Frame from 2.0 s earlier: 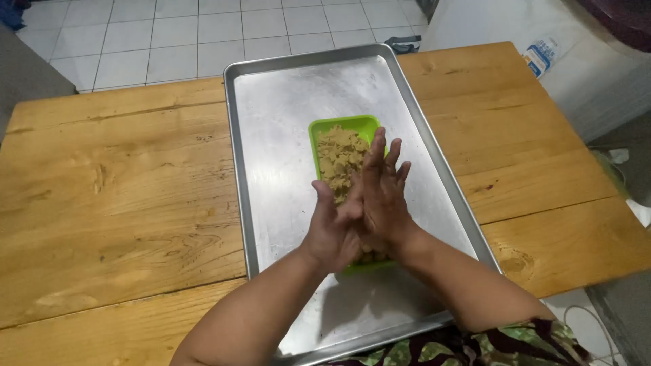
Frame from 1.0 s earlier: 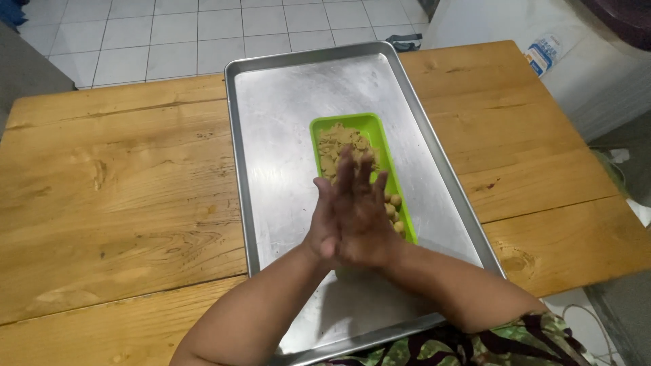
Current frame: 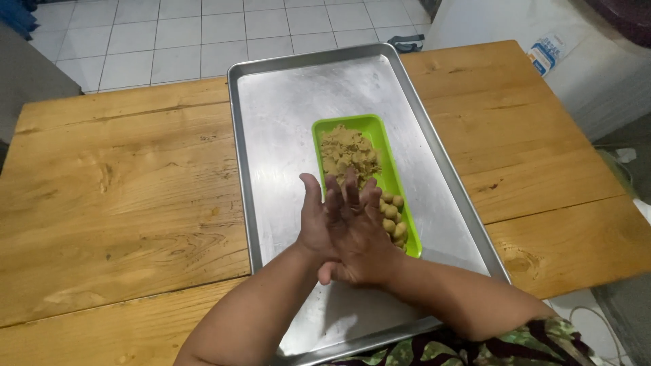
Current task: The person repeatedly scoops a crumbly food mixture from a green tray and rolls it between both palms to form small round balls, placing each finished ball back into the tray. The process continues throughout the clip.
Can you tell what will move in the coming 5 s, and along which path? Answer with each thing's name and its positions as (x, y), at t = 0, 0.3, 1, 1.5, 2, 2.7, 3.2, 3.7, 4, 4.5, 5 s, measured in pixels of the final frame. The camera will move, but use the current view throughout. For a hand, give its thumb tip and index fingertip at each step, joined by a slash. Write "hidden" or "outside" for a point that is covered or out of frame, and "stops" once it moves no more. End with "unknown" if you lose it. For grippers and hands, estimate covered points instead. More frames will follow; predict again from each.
small tan dough ball: hidden hidden hidden (346, 208) (382, 193) hidden hidden hidden hidden hidden hidden
left hand: (307, 213)/(356, 150) (305, 175)/(381, 157) (302, 173)/(379, 164) (291, 162)/(357, 166) (286, 162)/(334, 152) (310, 155)/(325, 153) (317, 156)/(328, 155) (322, 155)/(331, 157) (320, 156)/(337, 159) (311, 158)/(365, 157) (298, 170)/(370, 161)
right hand: (317, 285)/(325, 193) (333, 227)/(360, 146) (336, 240)/(349, 167) (353, 197)/(362, 154) (378, 200)/(376, 182) (392, 173)/(387, 156) (371, 168)/(373, 160) (373, 171)/(381, 173) (378, 184)/(363, 173) (357, 224)/(350, 224) (340, 186)/(357, 132)

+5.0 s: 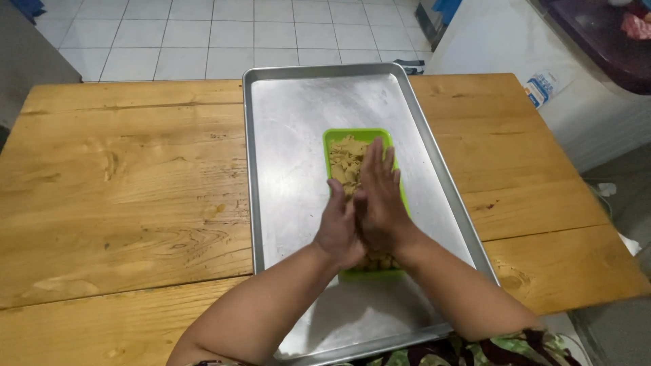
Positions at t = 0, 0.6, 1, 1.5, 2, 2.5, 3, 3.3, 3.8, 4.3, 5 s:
left hand: (315, 175)/(384, 171) (326, 175)/(366, 190) (315, 180)/(373, 166) (310, 180)/(376, 166) (311, 180)/(387, 166) (324, 189)/(404, 168) (322, 197)/(394, 161) (316, 177)/(398, 168) (319, 175)/(400, 157) (340, 224)/(384, 155) (313, 200)/(385, 169)
right hand: (355, 193)/(371, 144) (333, 300)/(336, 206) (335, 301)/(338, 199) (334, 263)/(369, 177) (358, 224)/(389, 153) (363, 221)/(398, 146) (341, 254)/(376, 163) (366, 222)/(397, 149) (364, 227)/(390, 151) (343, 248)/(366, 165) (334, 244)/(356, 178)

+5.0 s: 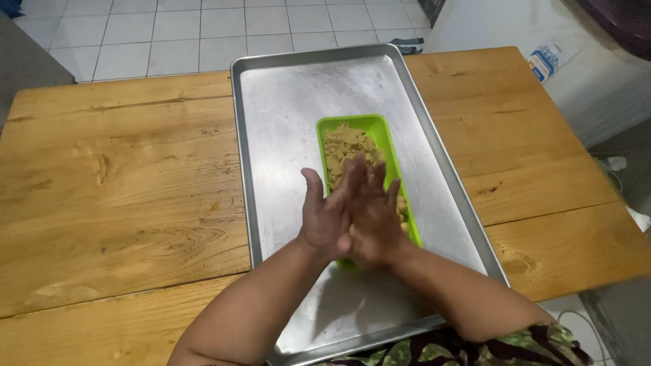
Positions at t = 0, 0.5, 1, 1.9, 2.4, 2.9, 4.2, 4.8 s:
left hand: (300, 197)/(375, 160) (316, 189)/(379, 142) (311, 207)/(374, 142) (348, 242)/(385, 153) (310, 196)/(391, 153) (308, 252)/(359, 160) (298, 146)/(332, 149) (318, 153)/(331, 155)
right hand: (327, 239)/(348, 169) (351, 221)/(374, 147) (338, 237)/(374, 147) (339, 256)/(375, 159) (326, 298)/(348, 186) (331, 290)/(349, 190) (348, 256)/(340, 248) (382, 172)/(379, 161)

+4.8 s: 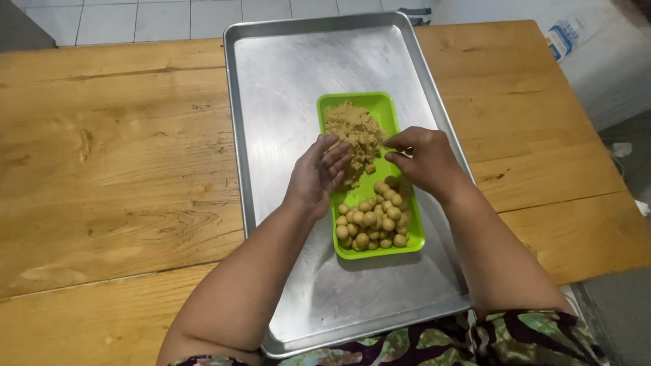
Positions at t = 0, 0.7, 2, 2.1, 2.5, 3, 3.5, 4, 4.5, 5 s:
left hand: (321, 135)/(335, 136) (338, 134)/(337, 133) (312, 134)/(387, 144) (321, 247)/(315, 162) (308, 154)/(379, 153) (315, 160)/(379, 177) (318, 161)/(407, 132) (349, 208)/(400, 140) (325, 282)/(357, 163) (317, 169)/(358, 172)
right hand: (389, 156)/(386, 144) (370, 162)/(370, 160) (348, 187)/(342, 126) (339, 217)/(331, 146) (327, 293)/(317, 184) (337, 227)/(372, 145) (358, 203)/(395, 118) (347, 238)/(380, 130) (345, 251)/(377, 148) (326, 268)/(350, 169)

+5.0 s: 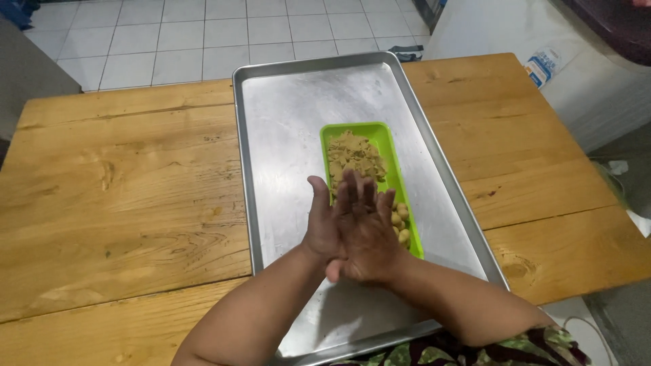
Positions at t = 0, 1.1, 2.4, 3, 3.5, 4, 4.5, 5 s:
left hand: (315, 188)/(350, 188) (337, 173)/(358, 175) (310, 192)/(371, 171) (317, 247)/(365, 159) (325, 194)/(393, 175) (319, 185)/(395, 162) (316, 191)/(384, 159) (309, 180)/(391, 157)
right hand: (325, 280)/(344, 187) (344, 214)/(339, 213) (328, 310)/(323, 213) (350, 222)/(373, 148) (345, 244)/(376, 151) (331, 281)/(363, 167) (323, 309)/(344, 194) (335, 296)/(351, 192)

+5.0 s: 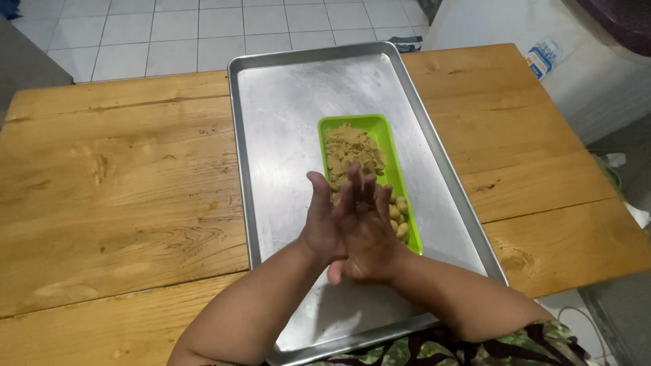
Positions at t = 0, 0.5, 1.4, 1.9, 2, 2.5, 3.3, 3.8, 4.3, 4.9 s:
small tan dough ball: hidden hidden (355, 213) (387, 213) hidden hidden hidden hidden hidden hidden
small lump of tan dough: hidden hidden hidden hidden hidden hidden hidden (383, 157) (343, 195) hidden
left hand: (305, 171)/(390, 147) (299, 174)/(379, 153) (307, 172)/(367, 170) (320, 157)/(357, 164) (320, 153)/(356, 160) (328, 151)/(336, 154) (336, 152)/(339, 154) (333, 153)/(342, 158) (327, 156)/(366, 160) (300, 164)/(351, 163)
right hand: (332, 289)/(348, 183) (342, 258)/(359, 165) (354, 200)/(358, 161) (386, 217)/(381, 204) (399, 220)/(399, 209) (400, 199)/(402, 189) (378, 166)/(383, 164) (386, 159)/(378, 156) (368, 234)/(340, 217) (336, 191)/(357, 130)

